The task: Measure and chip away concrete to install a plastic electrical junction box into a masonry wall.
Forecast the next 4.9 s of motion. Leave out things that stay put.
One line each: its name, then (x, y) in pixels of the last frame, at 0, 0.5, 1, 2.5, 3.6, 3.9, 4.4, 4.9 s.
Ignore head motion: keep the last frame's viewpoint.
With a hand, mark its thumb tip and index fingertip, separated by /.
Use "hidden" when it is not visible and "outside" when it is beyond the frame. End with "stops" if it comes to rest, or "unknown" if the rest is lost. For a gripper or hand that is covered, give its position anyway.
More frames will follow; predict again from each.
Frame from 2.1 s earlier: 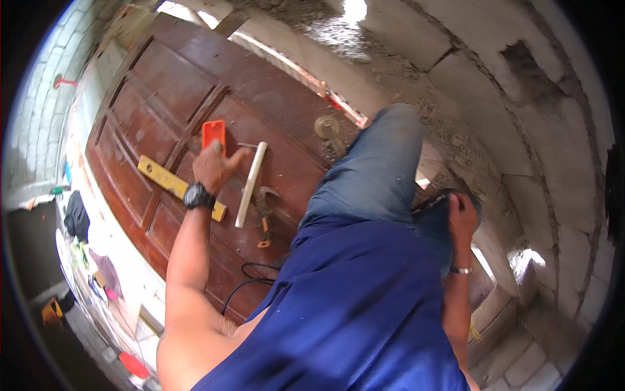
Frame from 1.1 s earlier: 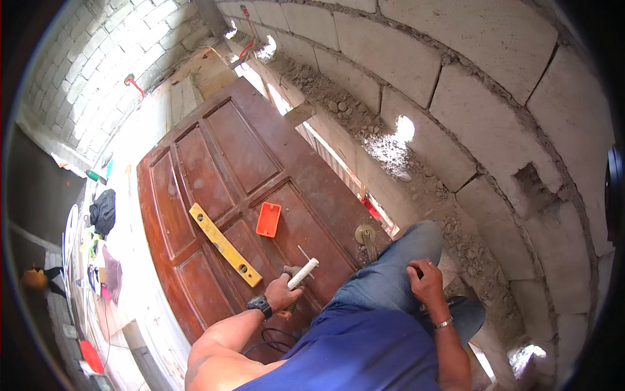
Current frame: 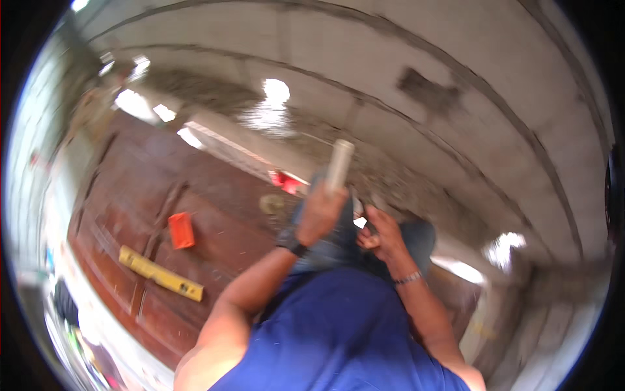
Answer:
white PVC pipe with nail chisel: (336, 174) (406, 138) (420, 124) (405, 106) (407, 117) (410, 119) (408, 115) (408, 105)
claw hammer: (363, 209) (482, 206) (482, 192) (439, 153) (433, 155) (435, 157) (405, 220) (448, 142)
left hand: (344, 193)/(342, 191) (406, 147)/(395, 143) (423, 133)/(407, 133) (412, 118)/(398, 119) (412, 125)/(402, 120) (413, 127)/(401, 123) (412, 125)/(401, 121) (413, 120)/(400, 114)
right hand: (374, 207)/(365, 217) (450, 210)/(447, 209) (461, 200)/(456, 201) (442, 169)/(451, 165) (440, 176)/(446, 164) (434, 181)/(441, 172) (421, 183)/(432, 169) (452, 167)/(456, 154)

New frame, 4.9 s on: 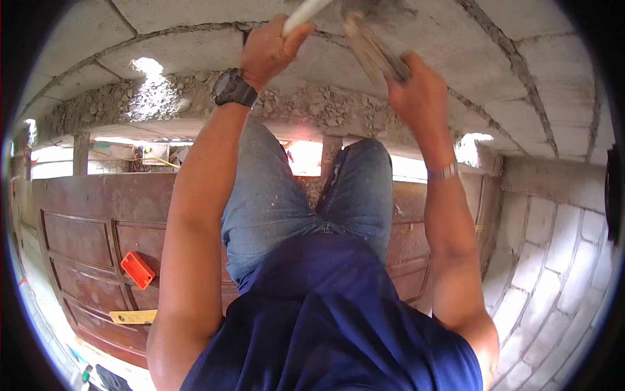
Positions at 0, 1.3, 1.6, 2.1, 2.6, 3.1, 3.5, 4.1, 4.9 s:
white PVC pipe with nail chisel: (301, 15) (305, 24) (304, 24) (306, 15) (308, 13) (296, 35) (288, 22) (287, 20) (307, 24)
claw hammer: (381, 57) (346, 181) (343, 208) (338, 72) (350, 111) (376, 132) (355, 133) (313, 89) (312, 134)
left hand: (314, 32)/(294, 29) (314, 33)/(298, 36) (317, 33)/(301, 37) (314, 30)/(297, 34) (309, 30)/(304, 31) (305, 46)/(289, 52) (299, 32)/(281, 42) (297, 35)/(287, 32) (310, 29)/(310, 40)
right hand: (391, 85)/(394, 66) (357, 103)/(363, 92) (363, 98)/(359, 87) (364, 90)/(369, 74) (360, 66)/(374, 52) (379, 145)/(387, 125) (368, 145)/(373, 124) (351, 94)/(360, 85) (350, 90)/(373, 78)

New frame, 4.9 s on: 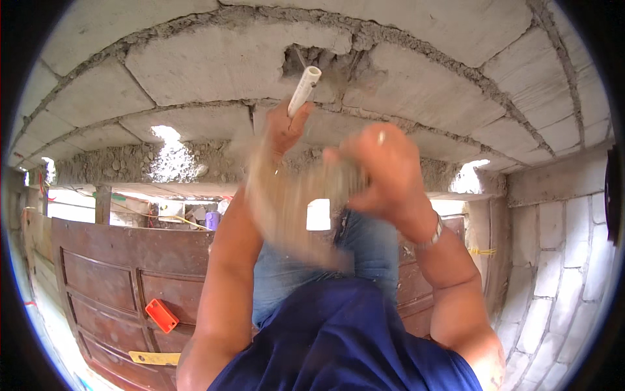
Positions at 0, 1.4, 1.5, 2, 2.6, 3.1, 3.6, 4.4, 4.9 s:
white PVC pipe with nail chisel: (301, 95) (282, 80) (283, 91) (278, 102) (294, 111) (279, 98) (278, 96) stops
claw hammer: (311, 195) (310, 118) (289, 224) (319, 94) (363, 175) (355, 180) (321, 120) (343, 214) (327, 226)
left hand: (303, 100)/(305, 109) (300, 105)/(287, 115) (295, 97)/(287, 118) (291, 100)/(287, 120) (299, 122)/(287, 126) (290, 109)/(277, 114) (289, 109)/(278, 109) (287, 108)/(273, 109) (283, 104)/(274, 111)
right hand: (336, 157)/(350, 146) (331, 138)/(343, 122) (327, 153)/(342, 140) (339, 127)/(342, 118) (371, 186)/(382, 171) (348, 193)/(364, 178) (342, 148)/(349, 140) (337, 191)/(356, 178) (336, 170)/(347, 160)

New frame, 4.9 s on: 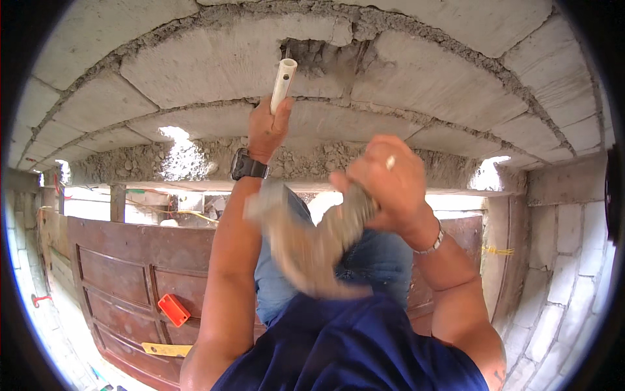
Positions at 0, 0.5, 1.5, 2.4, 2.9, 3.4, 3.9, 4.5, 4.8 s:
white PVC pipe with nail chisel: (280, 91) (290, 115) (274, 88) (297, 86) (313, 84) (313, 83) (317, 80) (310, 75) (328, 110)
claw hammer: (327, 237) (373, 176) (380, 209) (353, 150) (492, 240) (487, 287) (392, 141) (442, 121) (446, 166)
left hand: (289, 100)/(281, 107) (296, 127)/(287, 144) (285, 101)/(262, 105) (305, 103)/(297, 109) (318, 98)/(307, 109) (318, 96)/(313, 110) (323, 96)/(321, 102) (315, 96)/(317, 104) (331, 127)/(321, 125)
right hand: (339, 176)/(350, 166) (372, 188)/(386, 183) (377, 208)/(388, 204) (355, 154)/(364, 139) (409, 182)/(413, 169) (399, 168)/(399, 160) (363, 135)/(376, 128) (373, 118)/(396, 111) (393, 167)/(404, 165)

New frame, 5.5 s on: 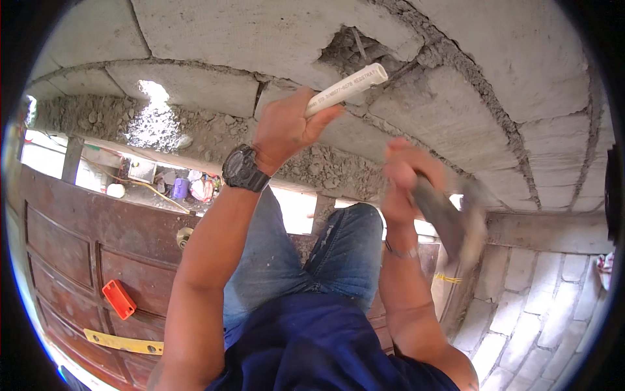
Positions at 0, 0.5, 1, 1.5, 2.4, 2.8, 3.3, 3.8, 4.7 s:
white PVC pipe with nail chisel: (332, 95) (327, 96) (319, 92) (322, 88) (326, 80) (315, 78) (339, 135) (370, 106) (371, 103)
claw hammer: (449, 217) (464, 225) (421, 214) (449, 279) (382, 104) (365, 106) (432, 186) (462, 249) (442, 239)
left hand: (339, 113)/(312, 107) (334, 112)/(301, 111) (324, 108)/(294, 106) (329, 105)/(300, 102) (344, 104)/(315, 108) (336, 101)/(314, 109) (338, 151)/(313, 153) (376, 129)/(347, 123) (369, 121)/(340, 117)
right hand: (388, 168)/(396, 157) (432, 196)/(414, 189) (368, 170)/(377, 164) (376, 181)/(381, 182) (385, 144)/(394, 131) (369, 137)/(378, 130) (408, 207)/(407, 209) (432, 234)/(431, 235) (416, 202)/(427, 199)

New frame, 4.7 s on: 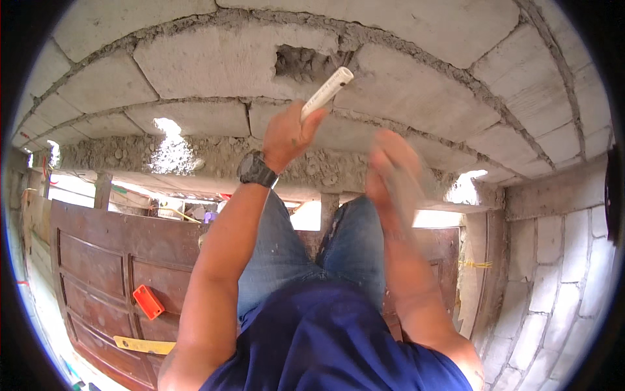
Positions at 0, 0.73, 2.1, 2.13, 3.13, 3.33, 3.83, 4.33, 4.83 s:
white PVC pipe with nail chisel: (320, 98) (305, 95) (308, 95) (306, 95) (307, 89) (288, 94) (307, 90) (315, 89) (318, 91)
claw hammer: (402, 191) (451, 255) (395, 189) (416, 199) (378, 156) (378, 163) (386, 173) (308, 94) (260, 136)
left hand: (319, 111)/(302, 116) (312, 107)/(295, 112) (313, 107)/(296, 110) (314, 107)/(297, 110) (311, 101)/(307, 114) (290, 96)/(299, 118) (305, 98)/(319, 121) (317, 105)/(326, 116) (320, 97)/(327, 110)
right hand: (363, 160)/(376, 158) (392, 186)/(395, 182) (348, 165)/(358, 152) (358, 167)/(368, 156) (354, 156)/(369, 145) (357, 184)/(369, 185) (370, 200)/(385, 187) (337, 116)/(334, 104) (326, 120)/(316, 104)

